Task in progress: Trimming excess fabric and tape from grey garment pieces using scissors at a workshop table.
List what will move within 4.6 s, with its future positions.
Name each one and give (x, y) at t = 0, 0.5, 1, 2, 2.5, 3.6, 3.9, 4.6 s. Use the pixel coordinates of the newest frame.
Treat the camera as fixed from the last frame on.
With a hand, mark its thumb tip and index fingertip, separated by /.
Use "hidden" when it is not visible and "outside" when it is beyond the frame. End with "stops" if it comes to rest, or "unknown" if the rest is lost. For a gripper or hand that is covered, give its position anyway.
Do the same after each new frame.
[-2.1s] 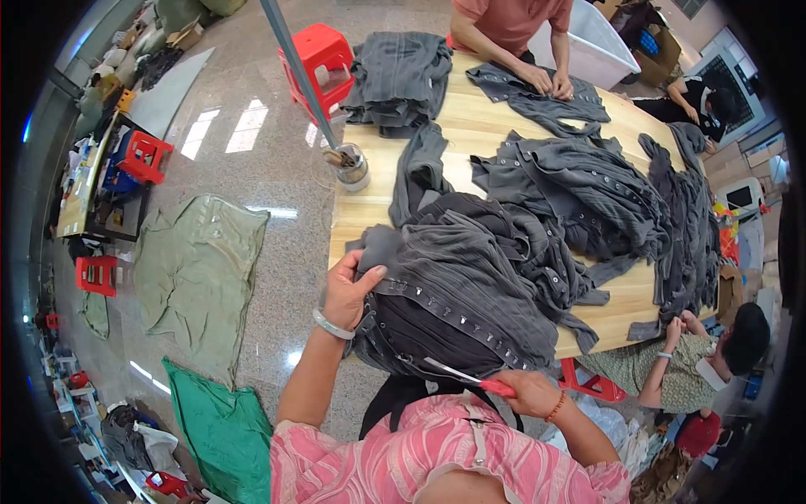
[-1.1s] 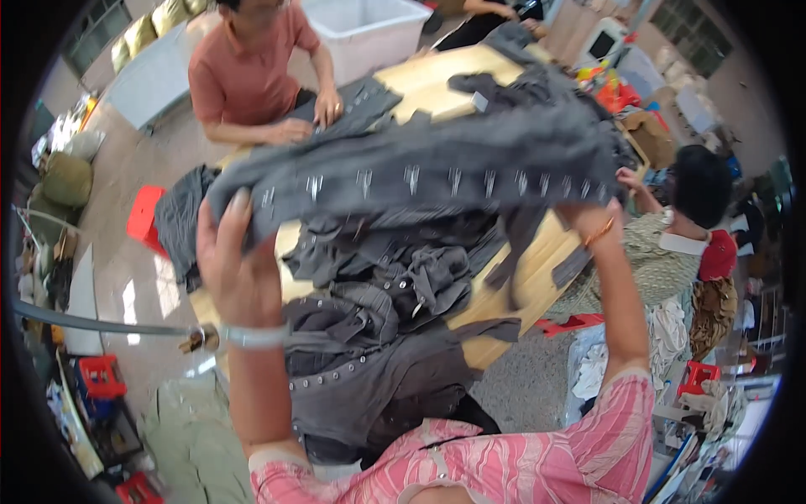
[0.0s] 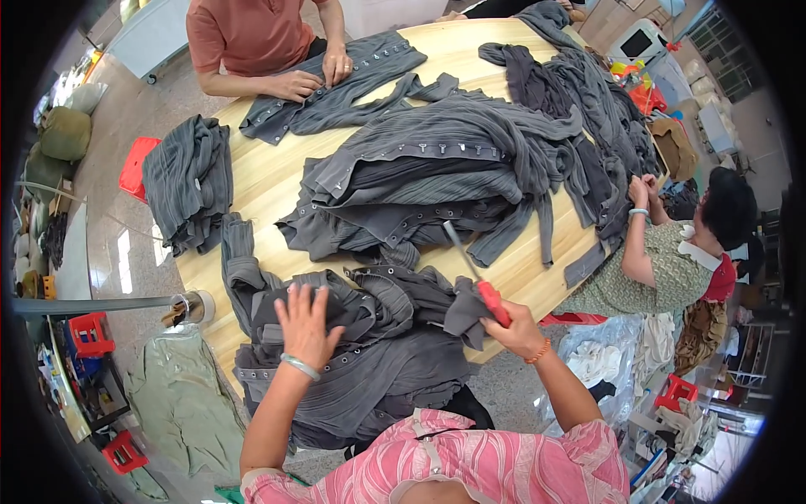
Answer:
red air blow gun with metal nozzle: (491, 301) (653, 281) (522, 307) (595, 286) (543, 489) (375, 268) (403, 267) (465, 318)
grey ribbed hook-front top with white loops: (416, 299) (542, 319) (453, 327) (510, 294) outside (345, 366) (345, 376) (344, 391)
left hand: (341, 331)/(324, 290) (484, 341)/(487, 314) (439, 330)/(449, 315) unknown
right hand: (483, 321)/(486, 312) (615, 310)/(613, 289) (492, 336)/(492, 319) (551, 311)/(562, 294) outside/(502, 500) (386, 285)/(388, 272) (405, 287)/(402, 277) (445, 334)/(437, 328)

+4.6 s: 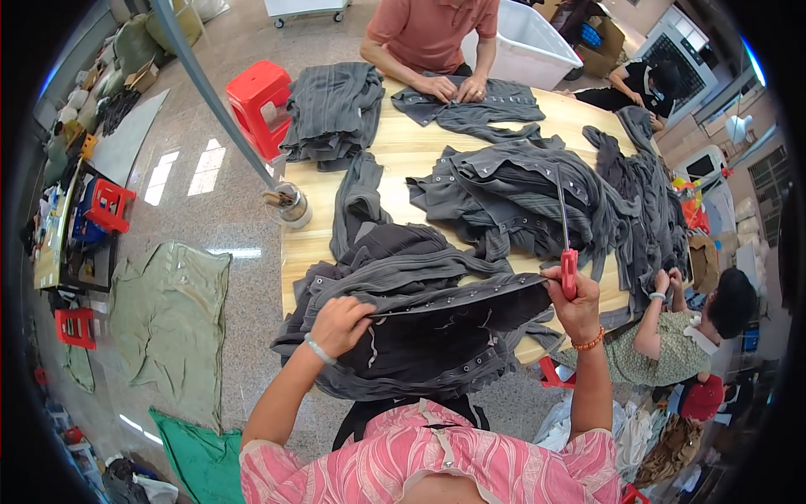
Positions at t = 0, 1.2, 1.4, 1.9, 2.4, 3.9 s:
red air blow gun with metal nozzle: (568, 271) (586, 297) (544, 340) (516, 345) (429, 343) (550, 385)
grey ribbed hook-front top with white loops: (428, 325) (413, 325) (405, 329) (404, 332) (393, 312) (408, 328)
left hand: (369, 323)/(373, 311) (272, 281)/(284, 260) (289, 303)/(297, 287) (373, 349)/(365, 318) (403, 350)/(388, 317) (477, 374)/(487, 347)
right hand: (548, 283)/(547, 275) (565, 305)/(566, 298) (547, 350)/(543, 340) (523, 353)/(525, 336) (443, 353)/(447, 337) (556, 395)/(561, 387)

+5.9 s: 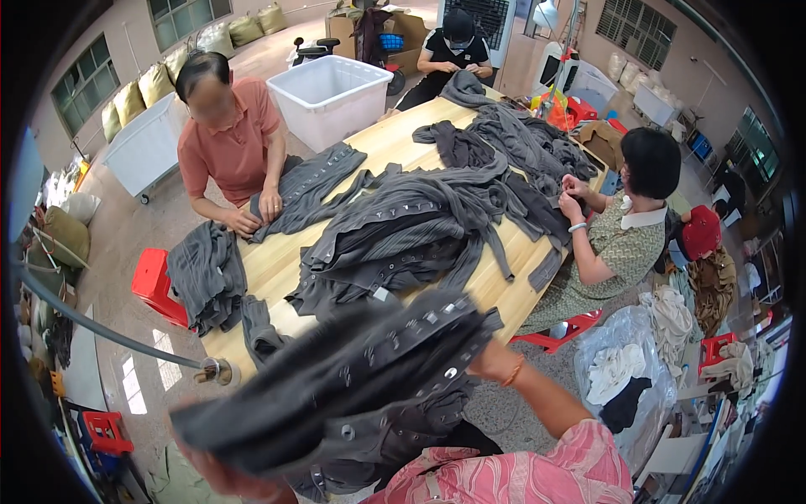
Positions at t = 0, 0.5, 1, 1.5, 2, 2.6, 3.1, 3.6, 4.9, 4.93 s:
red air blow gun with metal nozzle: hidden (478, 235) (400, 347) (459, 399) (413, 395) (431, 310) (472, 390) (425, 394) (470, 392) (474, 391)
grey ribbed hook-front top with white loops: (353, 384) (398, 212) (396, 220) stops
grey ribbed hook-front top: (409, 431) (409, 431) (374, 428) (382, 438) (374, 437) (356, 416) (371, 424) stops
left hand: (258, 474)/(181, 439) (278, 249)/(279, 247) (292, 431)/(286, 414) (312, 489)/(312, 484) (317, 466)/(304, 455) (243, 439)/(239, 430) (294, 456)/(290, 449) (374, 433)/(353, 417) (420, 423)/(401, 401) (424, 422)/(405, 399)
right hand: (452, 356)/(438, 336) (484, 241)/(495, 240) (412, 365)/(410, 349) (469, 413)/(464, 405) (411, 414)/(415, 396) (423, 326)/(419, 316) (485, 382)/(487, 379) (433, 392)/(421, 389) (482, 398)/(485, 384) (486, 396)/(489, 382)

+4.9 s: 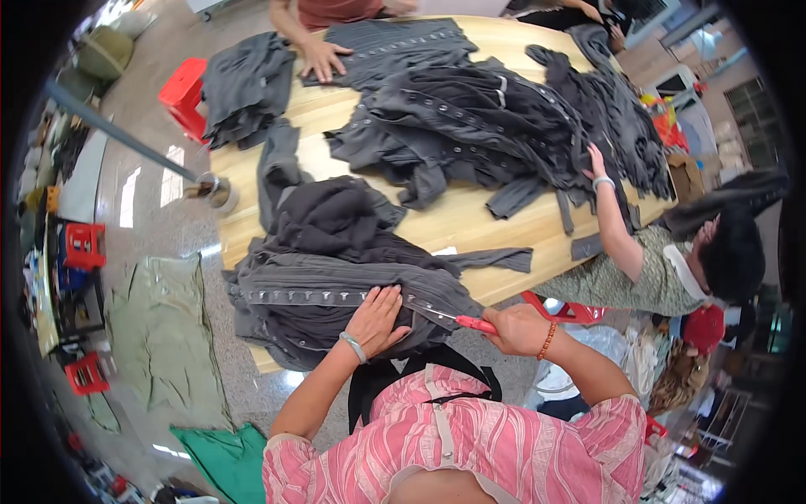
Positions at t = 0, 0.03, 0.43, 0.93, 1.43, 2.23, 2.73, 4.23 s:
red air blow gun with metal nozzle: (476, 324) (480, 325) (508, 334) (496, 339) (505, 332) (430, 341) (407, 365) (504, 239)
grey ribbed hook-front top: (353, 302) (351, 301) (354, 298) (374, 285) (349, 291) (337, 296) (344, 299) (464, 116)
left hand: (406, 328)/(399, 295) (410, 329)/(404, 296) (443, 323)/(448, 303) (438, 308)/(446, 300) (372, 267)/(372, 253) (305, 322)/(300, 315) (275, 316)/(268, 308) (269, 224)/(264, 210)
right hand: (485, 336)/(495, 323) (489, 337)/(499, 324) (519, 345)/(524, 336) (506, 352)/(509, 343) (509, 341)/(506, 327) (442, 345)/(429, 334) (415, 374)/(403, 361) (504, 250)/(513, 249)

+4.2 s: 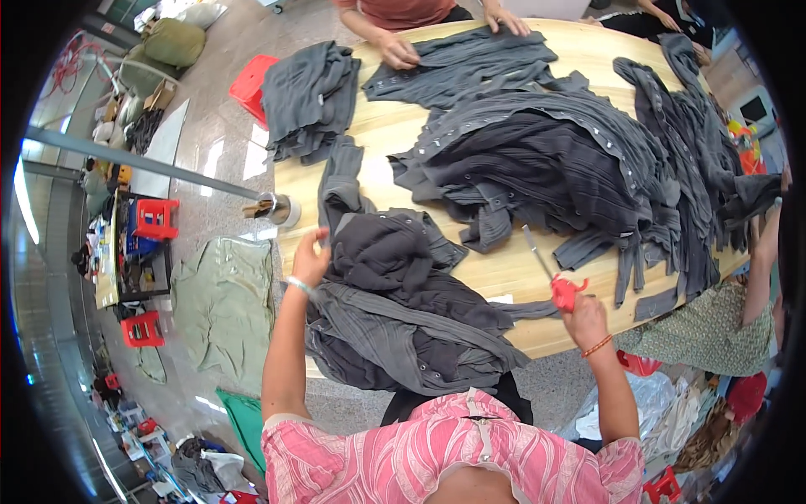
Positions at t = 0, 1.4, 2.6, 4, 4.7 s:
red air blow gun with metal nozzle: (564, 294) (438, 355) (394, 329) (460, 299) (341, 314)
grey ribbed hook-front top: (403, 338) (384, 324) (375, 335) (358, 314) (343, 354)
left hand: (328, 247)/(324, 232) (331, 299)/(331, 274) (330, 358)/(327, 344) (223, 234)/(220, 224) (278, 333)/(274, 334)
right hand: (562, 306)/(572, 306) (431, 372)/(442, 363) (394, 351)/(402, 337) (452, 332)/(458, 313) (335, 363)/(330, 325)

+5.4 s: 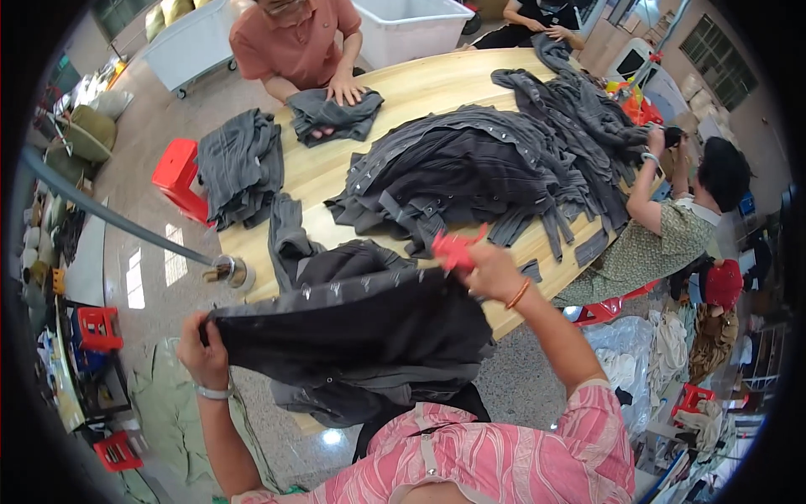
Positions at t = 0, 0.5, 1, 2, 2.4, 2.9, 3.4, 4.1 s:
red air blow gun with metal nozzle: (456, 252) (513, 224) (513, 306) (381, 350) (458, 333) (521, 328) (462, 291) (501, 245)
grey ribbed hook-front top: (353, 334) (381, 317) (385, 340) (369, 333) (383, 335) (386, 334) (394, 339) (412, 312)
left hand: (207, 320)/(203, 314) (242, 348)/(240, 343) (301, 380)/(300, 376) (378, 355)/(353, 348) (410, 359)/(381, 342) (441, 340)/(433, 325) (418, 293)/(411, 292) (459, 297)/(465, 291)
right hand: (456, 267)/(460, 255) (513, 242)/(510, 225) (524, 312)/(525, 308) (395, 352)/(392, 338) (469, 341)/(467, 323) (531, 337)/(533, 324) (465, 307)/(467, 296) (494, 262)/(503, 272)

